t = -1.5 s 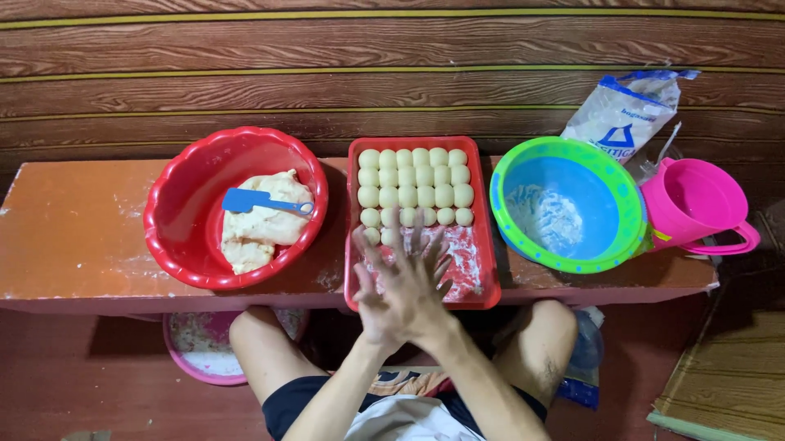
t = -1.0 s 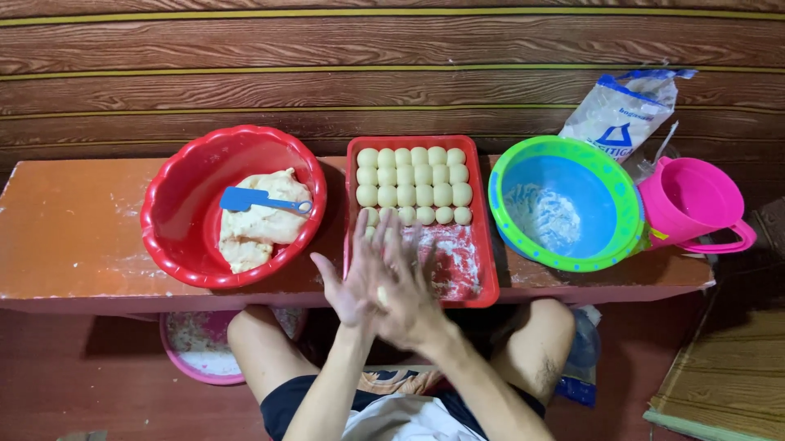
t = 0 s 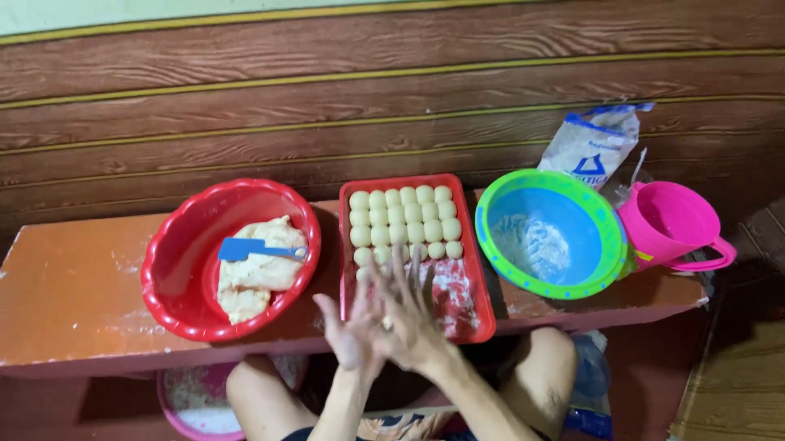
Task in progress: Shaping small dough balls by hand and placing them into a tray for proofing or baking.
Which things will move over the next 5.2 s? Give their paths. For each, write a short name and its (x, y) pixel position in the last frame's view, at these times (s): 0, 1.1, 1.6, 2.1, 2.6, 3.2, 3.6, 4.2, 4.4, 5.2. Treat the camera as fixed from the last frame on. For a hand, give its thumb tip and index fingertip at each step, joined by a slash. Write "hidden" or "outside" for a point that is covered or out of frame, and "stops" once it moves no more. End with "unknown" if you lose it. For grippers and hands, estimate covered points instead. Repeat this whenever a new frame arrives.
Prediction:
small round dough ball: (388, 322) (390, 329) hidden hidden hidden hidden hidden hidden (373, 321) (379, 308)
left hand: (322, 298)/(378, 268) (325, 301)/(383, 270) (335, 303)/(391, 281) (338, 310)/(370, 264) (335, 296)/(373, 272) (316, 278)/(363, 237) (323, 296)/(377, 251) (312, 291)/(362, 248) (299, 292)/(356, 246) (317, 313)/(333, 260)
right hand: (360, 315)/(363, 260) (370, 325)/(369, 260) (347, 359)/(337, 297) (360, 316)/(366, 255) (346, 330)/(348, 264) (345, 343)/(343, 273) (333, 364)/(321, 294) (331, 353)/(327, 286) (340, 337)/(346, 267) (349, 292)/(349, 251)

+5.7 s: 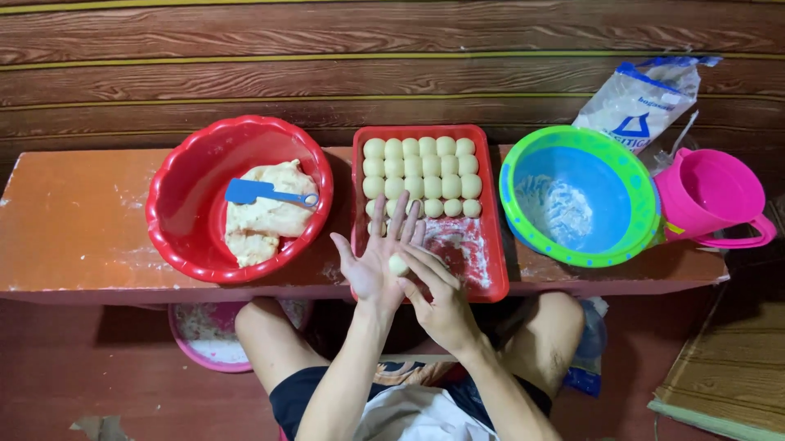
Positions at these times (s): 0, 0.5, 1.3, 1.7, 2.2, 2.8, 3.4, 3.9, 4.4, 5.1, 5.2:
small round dough ball: (399, 263) (422, 250) (413, 245) (429, 236) (418, 231) (409, 222) stops
left hand: (327, 233)/(379, 195) (373, 227)/(395, 212) (417, 248)/(412, 232) (403, 244)/(396, 228) (388, 247)/(388, 235) (392, 249)/(395, 238) (396, 251)/(399, 242) (391, 251)/(395, 242) (390, 252)/(394, 243) (348, 230)/(350, 220) (287, 208)/(288, 198)
right hand: (397, 279)/(394, 248) (413, 261)/(420, 236) (418, 257)/(410, 228) (423, 251)/(427, 225) (414, 240)/(413, 223) (414, 242)/(421, 222) (409, 242)/(417, 225) (410, 244)/(417, 224) (408, 245)/(416, 225) (411, 222)/(413, 211) (393, 207)/(390, 199)

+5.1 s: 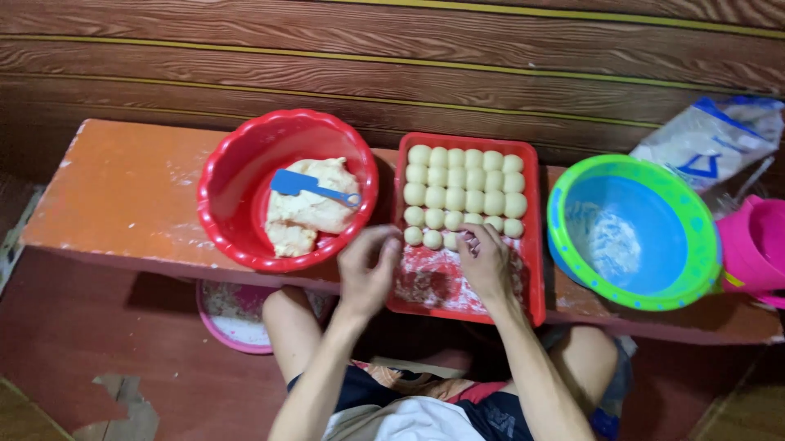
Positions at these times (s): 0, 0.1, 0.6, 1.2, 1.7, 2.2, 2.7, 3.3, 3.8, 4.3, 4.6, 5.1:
blue plastic spatula: (308, 186) (308, 186) (305, 181) (307, 162) (309, 179) (306, 183) (301, 180) (299, 195) (295, 201) (292, 207) (298, 160) (298, 167)
small irregular piece of dough: hidden hidden hidden hidden hidden hidden hidden hidden hidden (257, 179) (253, 182) (276, 183)
left hand: (391, 240)/(395, 231) (334, 210)/(336, 200) (307, 229)/(286, 193) (313, 219)/(289, 203) (289, 189)/(287, 188) (293, 190)/(289, 189) (291, 179)/(287, 185) (289, 174)/(286, 180) (283, 168)/(280, 174) (235, 157)/(245, 150) (260, 171)/(266, 182) (242, 162)/(262, 200)
right hand: (453, 238)/(457, 227) (438, 221)/(436, 212) (331, 196)/(324, 177) (326, 176)/(324, 168) (328, 190)/(328, 188) (321, 194)/(323, 190) (315, 194)/(316, 190) (306, 205)/(304, 199) (305, 212)/(301, 207) (314, 216)/(304, 210) (320, 179)/(313, 166) (321, 181)/(315, 170)

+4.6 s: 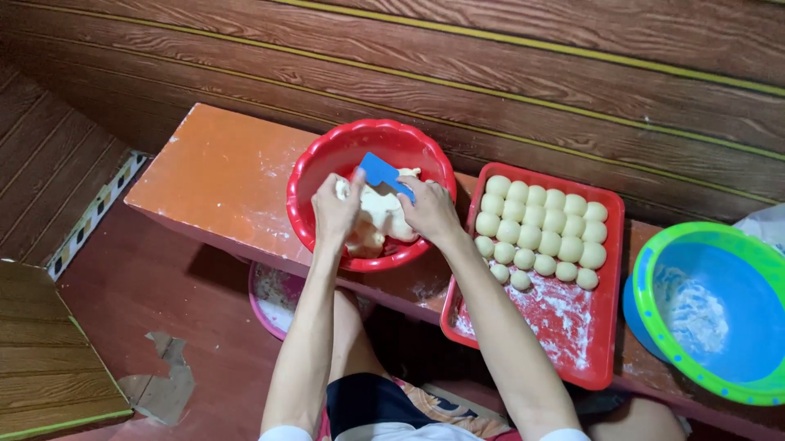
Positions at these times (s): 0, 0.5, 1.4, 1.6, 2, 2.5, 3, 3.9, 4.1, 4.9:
blue plastic spatula: (386, 175) (384, 181) (376, 183) (374, 186) (374, 183) (379, 195) (379, 192) (371, 205) (384, 173) (399, 190)
small irregular piece of dough: (342, 189) (362, 193) (395, 199) (395, 201) (396, 195) (400, 200) (400, 197) (397, 202) (404, 192) (408, 201)
left hand: (352, 179)/(353, 190) (337, 169)/(345, 206) (363, 184)/(366, 196) (371, 222)/(358, 212) (352, 211)/(359, 207) (355, 197)/(360, 193) (359, 192)/(361, 188) (349, 175)/(349, 169) (345, 182)/(347, 169) (405, 202)/(396, 185)
right hand: (402, 196)/(398, 183) (403, 199)/(398, 187) (402, 206)/(397, 200) (402, 208)/(402, 202) (407, 212)/(405, 195) (409, 212)/(406, 204) (397, 213)/(390, 203) (396, 221)/(385, 210) (401, 206)/(397, 193) (400, 215)/(403, 180)

